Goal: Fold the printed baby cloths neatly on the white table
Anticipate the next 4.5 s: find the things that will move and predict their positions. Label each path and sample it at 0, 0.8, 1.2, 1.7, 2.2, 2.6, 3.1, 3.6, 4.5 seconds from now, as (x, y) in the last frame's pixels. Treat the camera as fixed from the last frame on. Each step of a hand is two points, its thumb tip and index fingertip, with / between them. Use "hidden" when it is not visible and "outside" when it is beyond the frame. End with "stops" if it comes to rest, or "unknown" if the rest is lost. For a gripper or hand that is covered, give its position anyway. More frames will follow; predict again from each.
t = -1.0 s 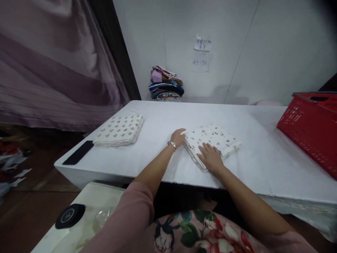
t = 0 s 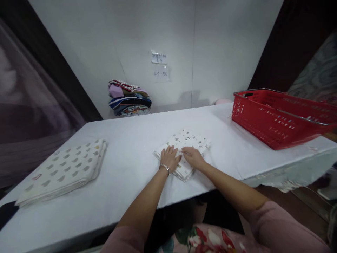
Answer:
white baby cloth with flamingo and palm print: (183, 150) (182, 151) (183, 152) (175, 148) stops
left hand: (180, 156)/(178, 149) (180, 156)/(179, 150) (165, 151)/(153, 148) (154, 140)/(146, 134) (163, 159)/(162, 154) (163, 168)/(163, 163) (165, 168)/(165, 162) (165, 167)/(165, 163) (163, 166)/(165, 169)
right hand: (185, 153)/(179, 153) (199, 138)/(200, 136) (201, 142)/(205, 138) (196, 148)/(198, 144) (196, 148)/(198, 144) (184, 160)/(180, 157) (183, 161)/(179, 157) (184, 159)/(180, 157) (183, 162)/(178, 159)

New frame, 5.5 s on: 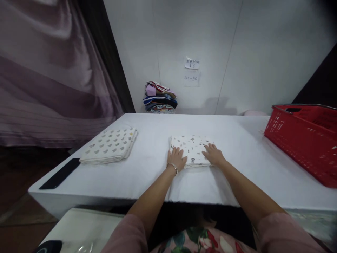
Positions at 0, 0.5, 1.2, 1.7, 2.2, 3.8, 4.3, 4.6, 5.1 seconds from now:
left hand: (186, 157)/(183, 150) (184, 146)/(178, 141) (173, 145)/(171, 143) (175, 145)/(171, 146) (172, 145)/(172, 147) (175, 141)/(171, 145) (172, 138)/(171, 142) (173, 138)/(172, 144) (178, 148)/(174, 152)
right hand: (204, 151)/(204, 146) (204, 152)/(204, 147) (199, 144)/(200, 139) stops

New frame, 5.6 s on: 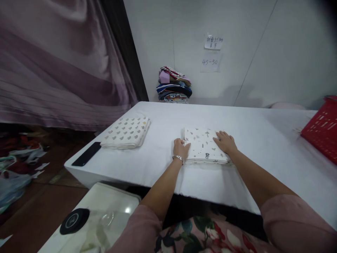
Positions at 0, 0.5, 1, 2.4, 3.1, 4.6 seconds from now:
left hand: (189, 145)/(184, 144) (185, 143)/(184, 146) (184, 144)/(183, 146) (202, 151)/(198, 144) (199, 148)/(192, 140) (198, 140)/(191, 133)
right hand: (215, 138)/(216, 134) (215, 138)/(216, 134) (215, 138)/(216, 134) (207, 148)/(206, 143) (210, 149)/(209, 143) (215, 137)/(216, 132)

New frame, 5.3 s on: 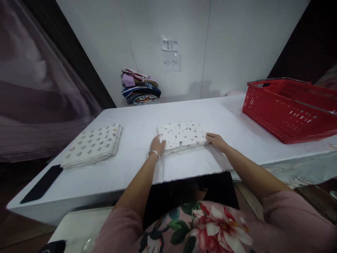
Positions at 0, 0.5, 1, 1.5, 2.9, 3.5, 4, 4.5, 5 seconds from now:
left hand: (164, 140)/(158, 136) (165, 145)/(157, 141) (161, 148)/(156, 143) (162, 148)/(158, 144) (158, 149)/(157, 146) (163, 157)/(162, 150) (161, 157)/(157, 153) (162, 158)/(159, 157) (159, 157)/(159, 159)
right hand: (206, 137)/(205, 134) (202, 136)/(204, 138) (209, 139)/(209, 142) (205, 142)/(211, 146) (207, 145)/(209, 140) (195, 152)/(191, 148) (193, 150)/(191, 148) (165, 156)/(164, 155) (164, 153)/(163, 154)

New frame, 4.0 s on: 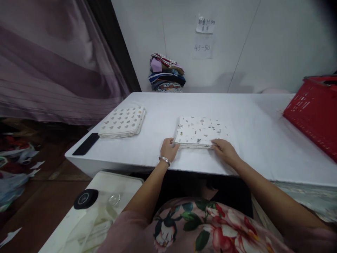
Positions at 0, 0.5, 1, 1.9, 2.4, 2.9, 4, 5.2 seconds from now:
left hand: (178, 144)/(174, 140) (178, 146)/(176, 145) (176, 145)/(176, 146) (179, 146)/(181, 141) (179, 144)/(180, 143) (179, 147)/(186, 142) (196, 145)/(201, 134) (194, 142)/(200, 130)
right hand: (213, 146)/(210, 143) (182, 145)/(181, 144) (181, 142)/(181, 143) (184, 147)/(179, 145) (221, 150)/(216, 144) (229, 151)/(220, 144) (233, 139)/(222, 132) (230, 139)/(221, 129)

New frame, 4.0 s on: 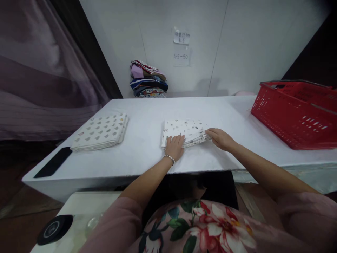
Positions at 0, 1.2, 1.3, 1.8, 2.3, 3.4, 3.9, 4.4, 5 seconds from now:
white baby cloth with flamingo and palm print: (184, 132) (185, 132) (184, 132) (187, 129) (192, 138) (189, 142) (189, 142) (189, 141) (187, 140)
left hand: (182, 147)/(185, 137) (180, 145)/(185, 132) (181, 147)/(184, 134) (170, 139)/(174, 128) (165, 112)/(161, 98) (177, 126)/(177, 125) (176, 124)/(176, 126) (178, 128)/(178, 123) (185, 135)/(180, 128)
right hand: (214, 138)/(204, 132) (211, 138)/(203, 130) (211, 137)/(203, 129) (214, 132)/(207, 125) (221, 113)/(221, 104) (200, 125)/(201, 124) (199, 123)/(201, 125) (199, 122)/(201, 124) (190, 134)/(190, 127)

